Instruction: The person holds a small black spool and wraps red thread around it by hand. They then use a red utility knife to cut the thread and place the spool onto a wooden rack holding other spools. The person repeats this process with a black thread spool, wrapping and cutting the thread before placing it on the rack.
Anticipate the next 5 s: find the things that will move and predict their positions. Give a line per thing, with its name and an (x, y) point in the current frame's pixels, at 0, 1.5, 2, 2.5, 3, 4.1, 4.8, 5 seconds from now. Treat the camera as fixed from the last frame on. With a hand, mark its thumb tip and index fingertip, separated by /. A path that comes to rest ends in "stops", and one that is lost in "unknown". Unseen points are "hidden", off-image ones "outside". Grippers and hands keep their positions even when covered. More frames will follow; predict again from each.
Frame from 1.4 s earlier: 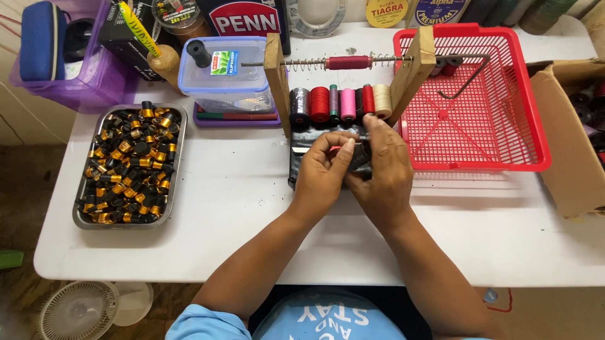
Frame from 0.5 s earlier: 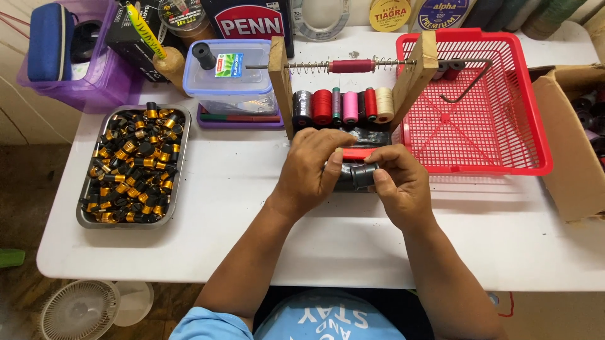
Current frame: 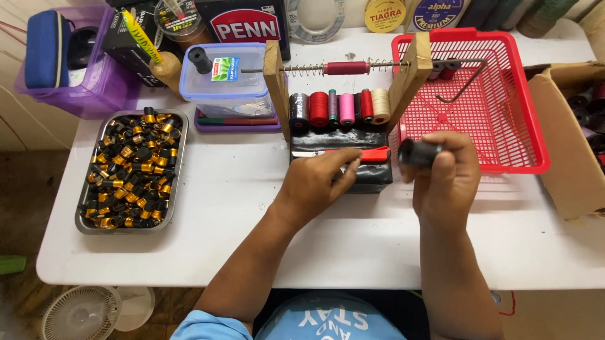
small black spool: (420, 154) (413, 155) (385, 145) (351, 170) (354, 173) (396, 140) (356, 168) (354, 171)
left hand: (354, 165)/(361, 151) (353, 165)/(359, 152) (363, 184)/(362, 179) (330, 147)/(333, 146) (335, 145)/(336, 142) (367, 187)/(372, 183) (330, 146)/(333, 144) (331, 144)/(332, 142)
right hand: (450, 156)/(430, 139) (437, 152)/(414, 138) (392, 141)/(389, 134) (356, 176)/(353, 156) (358, 178)/(352, 166) (408, 136)/(405, 126) (361, 178)/(360, 156) (359, 179)/(357, 158)

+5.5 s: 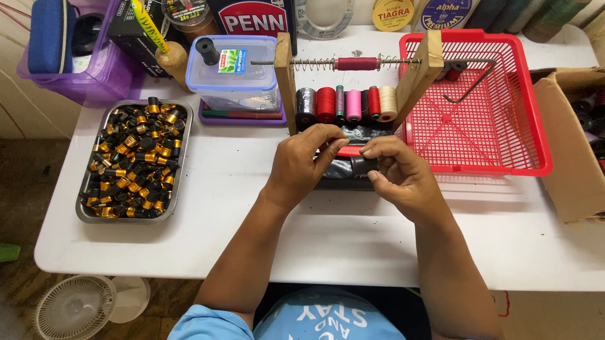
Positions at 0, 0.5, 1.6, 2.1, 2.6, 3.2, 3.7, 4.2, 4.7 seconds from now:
small black spool: (363, 165) (432, 132) (363, 164) (383, 173) (425, 129) (361, 166) (363, 170) (407, 164) (412, 136)
left hand: (342, 139)/(343, 136) (364, 164)/(365, 154) (343, 141)/(345, 140) (351, 143)/(352, 140) (375, 182)/(379, 174) (338, 142)/(339, 141) (340, 137)/(341, 135) (356, 150)/(358, 147) (375, 183)/(378, 177)
right hand: (369, 174)/(366, 156) (450, 139)/(448, 123) (371, 169)/(367, 154) (392, 174)/(388, 158) (441, 129)/(439, 118) (366, 174)/(364, 154) (367, 178)/(365, 159) (421, 169)/(419, 149) (424, 135)/(423, 125)

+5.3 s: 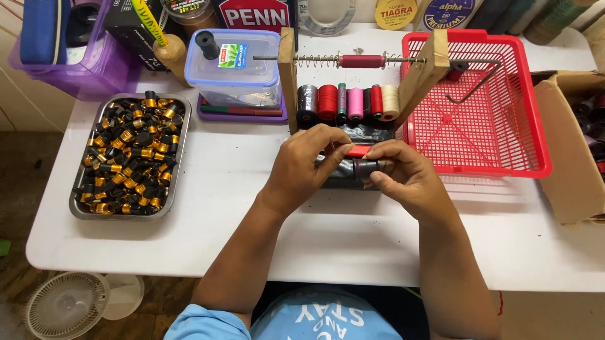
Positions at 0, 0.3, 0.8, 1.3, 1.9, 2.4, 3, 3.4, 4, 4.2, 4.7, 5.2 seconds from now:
small black spool: (366, 169) (372, 172) (431, 130) (369, 159) (364, 164) (366, 167) (434, 133) (402, 142) (366, 172) (368, 171) (382, 174) (423, 133)
left hand: (349, 144)/(349, 143) (352, 143)/(352, 141) (379, 182)/(382, 172) (355, 155)/(357, 150) (346, 139)/(348, 136) (347, 139)/(348, 136) (375, 179)/(379, 168) (375, 178)/(379, 172) (351, 146)/(351, 144) (351, 145)/(352, 142) (357, 148)/(360, 144) (379, 183)/(385, 173)
right hand: (372, 178)/(371, 157) (377, 181)/(376, 160) (449, 135)/(446, 125) (373, 168)/(374, 147) (372, 175)/(368, 157) (379, 171)/(374, 156) (455, 137)/(448, 125) (416, 139)/(413, 130) (373, 175)/(370, 158) (376, 175)/(371, 159) (392, 176)/(387, 159) (441, 133)/(436, 123)

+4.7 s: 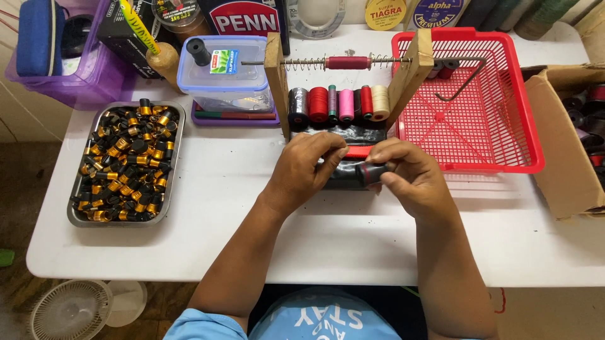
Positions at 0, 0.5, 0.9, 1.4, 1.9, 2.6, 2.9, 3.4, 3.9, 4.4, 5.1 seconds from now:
small black spool: (372, 174) (412, 132) (376, 148) (357, 166) (358, 166) (360, 168) (380, 168) (419, 131) (364, 163) (360, 172) (425, 131)
left hand: (346, 148)/(349, 145) (369, 183)/(375, 172) (357, 174)/(357, 169) (338, 146)/(339, 144) (341, 147)/(340, 143) (342, 146)/(341, 144) (346, 149)/(346, 146) (373, 189)/(377, 177) (345, 163)/(346, 157) (336, 143)/(339, 140) (375, 185)/(379, 170)
right hand: (381, 176)/(376, 159) (429, 131)/(425, 121) (384, 147)/(386, 136) (362, 174)/(360, 155) (365, 175)/(362, 159) (369, 176)/(368, 165) (390, 174)/(390, 163) (437, 132)/(437, 122) (371, 164)/(372, 146) (367, 179)/(366, 162) (443, 137)/(443, 123)

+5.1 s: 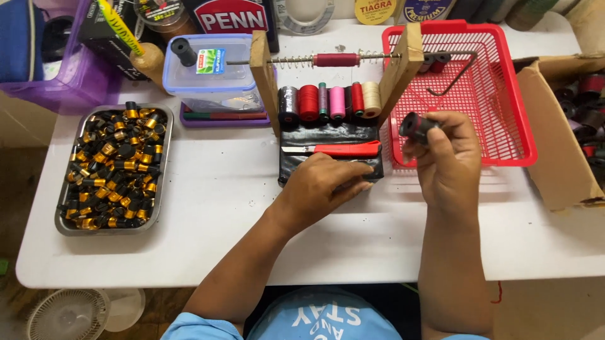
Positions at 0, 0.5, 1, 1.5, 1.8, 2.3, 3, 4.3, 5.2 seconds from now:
small black spool: (418, 127) (367, 153) (351, 170) (354, 171) (367, 169) (398, 133) (350, 167) (396, 135) (352, 165)
left hand: (368, 184)/(372, 169) (351, 172)/(349, 167) (333, 149)/(334, 147) (336, 149)/(336, 145) (342, 151)/(342, 147) (363, 188)/(371, 178) (331, 149)/(332, 145) (360, 179)/(362, 169) (335, 151)/(335, 147)
right hand: (436, 133)/(435, 119) (372, 153)/(373, 138) (358, 175)/(355, 158) (362, 177)/(360, 163) (376, 174)/(375, 160) (413, 133)/(410, 123) (357, 171)/(355, 156) (411, 134)/(409, 124) (360, 165)/(354, 153)

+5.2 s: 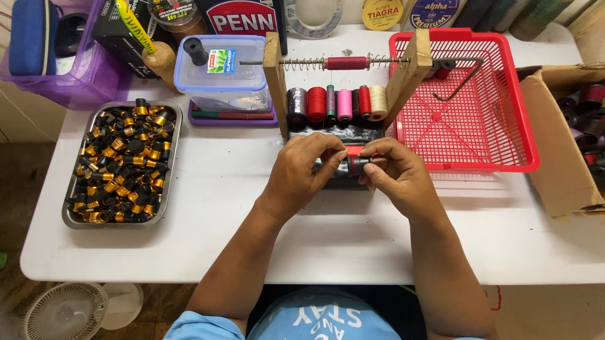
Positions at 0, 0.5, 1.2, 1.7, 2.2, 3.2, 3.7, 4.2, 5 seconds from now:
small black spool: (359, 165) (361, 170) (416, 134) (367, 158) (356, 171) (373, 171) (404, 135) (368, 154) (359, 169)
left hand: (344, 151)/(344, 147) (344, 147)/(344, 146) (367, 187)/(373, 179) (353, 171)/(352, 165) (338, 148)/(337, 144) (346, 148)/(346, 145) (372, 184)/(372, 177) (354, 166)/(354, 162) (344, 148)/(343, 146)
right hand: (367, 166)/(362, 154) (370, 171)/(365, 158) (435, 136)/(429, 127) (374, 158)/(374, 145) (361, 174)/(360, 160) (381, 177)/(379, 158) (419, 137)/(417, 128) (375, 155)/(377, 142) (363, 177)/(363, 161)

